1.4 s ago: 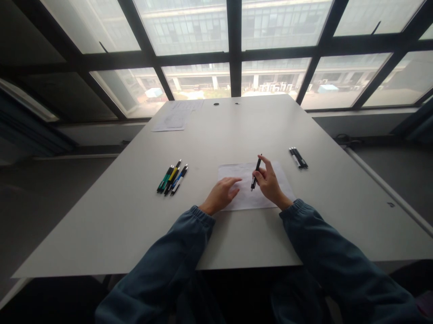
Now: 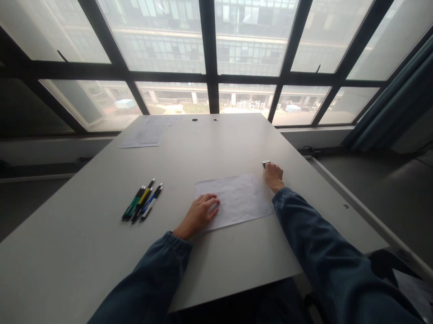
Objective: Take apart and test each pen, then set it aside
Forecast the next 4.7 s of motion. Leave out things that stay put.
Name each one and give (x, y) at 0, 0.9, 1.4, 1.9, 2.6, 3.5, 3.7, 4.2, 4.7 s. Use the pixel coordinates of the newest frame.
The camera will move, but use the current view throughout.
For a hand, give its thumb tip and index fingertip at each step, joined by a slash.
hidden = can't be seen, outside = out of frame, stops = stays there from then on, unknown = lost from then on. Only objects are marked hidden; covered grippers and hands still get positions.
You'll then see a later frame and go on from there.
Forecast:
white pen with black grip: (151, 205) (151, 205) (151, 205) (151, 205) (151, 205) hidden hidden (168, 188) (217, 186)
left hand: (217, 209)/(220, 203) (216, 209)/(220, 203) (206, 207)/(211, 197) (204, 209)/(210, 198) (195, 201)/(200, 192) (162, 192)/(160, 191) (163, 193)/(162, 190) (174, 186)/(172, 176) (207, 188)/(204, 186)
right hand: (266, 169)/(266, 169) (252, 180)/(248, 178) (250, 186)/(244, 185) (249, 187)/(243, 186) (252, 183)/(246, 182) (251, 181)/(246, 182) (251, 181)/(246, 182) (251, 179)/(246, 180) (240, 188)/(237, 182)

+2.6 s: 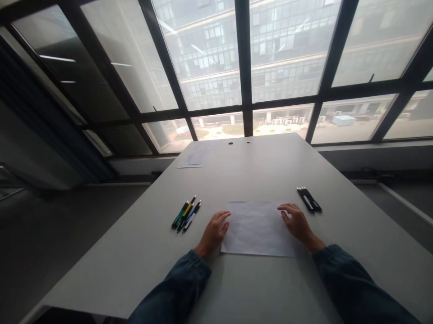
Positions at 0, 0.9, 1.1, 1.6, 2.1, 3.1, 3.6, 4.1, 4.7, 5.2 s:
white pen with black grip: (191, 218) hidden hidden (206, 206) (247, 211) (260, 211) stops
left hand: (226, 222)/(231, 214) (202, 209)/(200, 207) (203, 209)/(202, 206) (211, 205)/(210, 196) (237, 212)/(234, 209) (245, 213)/(245, 208) (245, 218)/(244, 213) stops
right hand: (283, 212)/(277, 210) (283, 210)/(277, 210) (282, 210)/(276, 210) (282, 208)/(277, 208) (269, 217)/(266, 210) (277, 212)/(277, 211) (278, 215)/(277, 212) stops

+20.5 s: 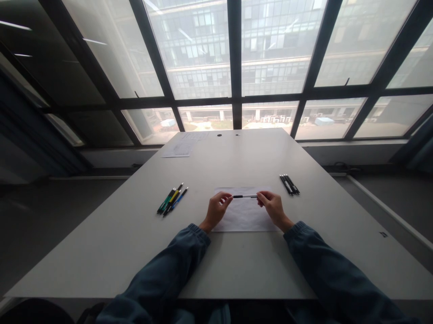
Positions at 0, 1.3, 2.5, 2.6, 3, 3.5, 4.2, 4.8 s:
white pen with black grip: (247, 196) (250, 195) (262, 189) (262, 188) (257, 191) (252, 197) stops
thin ink refill: hidden hidden (232, 192) (232, 191) (232, 192) (235, 193) (242, 199) (254, 201)
left hand: (233, 198)/(233, 198) (231, 197)/(229, 196) (225, 194)/(224, 194) (225, 194)/(224, 194) (225, 194)/(224, 194) (228, 196)/(226, 195) (234, 198)/(232, 197) (231, 197)/(230, 195)
right hand: (258, 193)/(257, 196) (260, 193)/(259, 195) (272, 188)/(271, 190) (272, 188)/(271, 190) (265, 191)/(265, 191) (262, 199)/(261, 198) (248, 204)/(246, 201) (254, 201)/(252, 203)

